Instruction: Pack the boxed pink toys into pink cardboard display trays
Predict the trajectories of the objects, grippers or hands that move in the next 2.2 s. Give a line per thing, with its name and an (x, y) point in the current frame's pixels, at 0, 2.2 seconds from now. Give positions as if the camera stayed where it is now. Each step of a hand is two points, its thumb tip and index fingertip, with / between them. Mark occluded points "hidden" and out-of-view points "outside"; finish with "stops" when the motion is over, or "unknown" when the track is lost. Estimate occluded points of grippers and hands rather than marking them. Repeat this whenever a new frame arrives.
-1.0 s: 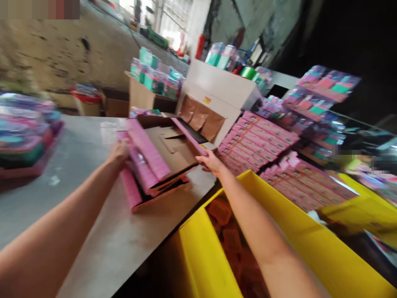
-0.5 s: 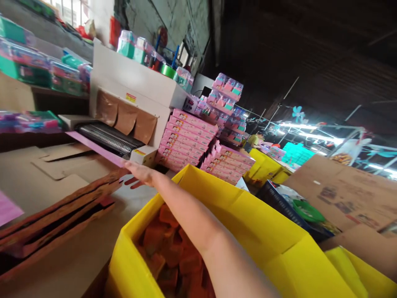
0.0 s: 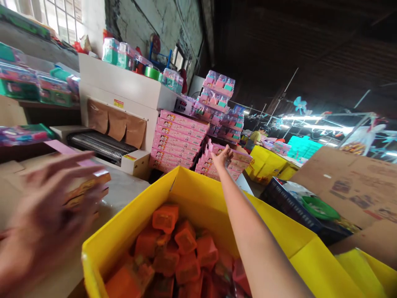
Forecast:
pink cardboard display tray: (232, 152) (37, 159)
right hand: (212, 155)/(224, 146) (237, 162)/(244, 165)

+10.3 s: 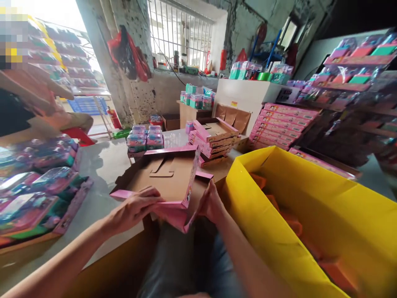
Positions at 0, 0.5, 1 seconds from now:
pink cardboard display tray: (159, 175) (138, 174) (175, 180)
pink cardboard display tray: (194, 199) (212, 157) (213, 132)
left hand: (156, 202)/(167, 203) (125, 204)/(144, 200) (154, 191)/(162, 191)
right hand: (210, 182)/(195, 202) (230, 159)/(226, 161) (201, 160)/(203, 163)

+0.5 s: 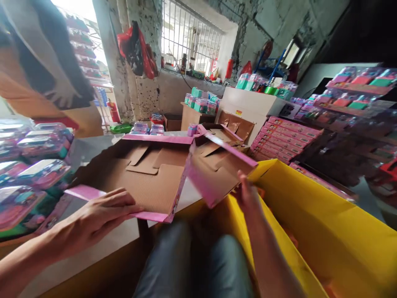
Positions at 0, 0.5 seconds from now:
pink cardboard display tray: (138, 175) (173, 184)
pink cardboard display tray: (218, 166) (219, 140)
left hand: (127, 212)/(149, 209) (153, 195)/(161, 196)
right hand: (238, 171)/(232, 171) (204, 166)/(206, 170)

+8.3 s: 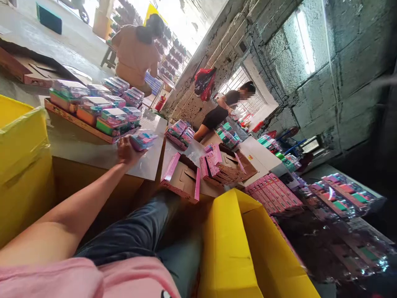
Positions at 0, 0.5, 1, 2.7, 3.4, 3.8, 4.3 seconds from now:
boxed pink toy with clear lid: (143, 140) (135, 141) (130, 143) stops
boxed pink toy with clear lid: hidden hidden (182, 159) (185, 154) (185, 153) (185, 154) (190, 156)
left hand: (147, 150)/(132, 137) (139, 149)/(131, 136) (175, 157)/(172, 154) (178, 164)/(178, 154) (181, 159)/(176, 154) (182, 160)/(177, 154) (147, 137)/(141, 126)

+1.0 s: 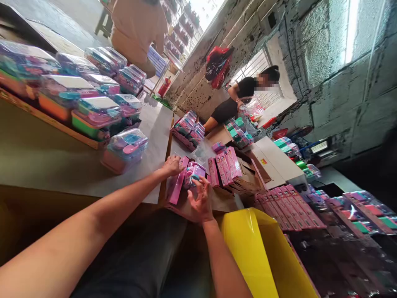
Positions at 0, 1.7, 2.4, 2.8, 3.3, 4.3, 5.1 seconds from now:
pink cardboard display tray: (186, 190) (184, 194) (185, 192) (187, 197) hidden (177, 194) (177, 194)
boxed pink toy with clear lid: (125, 150) (125, 150) (125, 150) (125, 150) (122, 152) (224, 205) (225, 192)
boxed pink toy with clear lid: (195, 175) (195, 162) (196, 161) (196, 163) (203, 167) (203, 167) (195, 170)
left hand: (184, 166)/(180, 160) (187, 174)/(187, 159) (190, 167)/(184, 160) (192, 170)/(186, 161) (148, 142)/(140, 126) (225, 183)/(221, 182) (200, 173)/(207, 166)
right hand: (190, 191)/(193, 180) (190, 172)/(193, 170) (208, 182)/(209, 183) (208, 186)/(205, 185) unknown

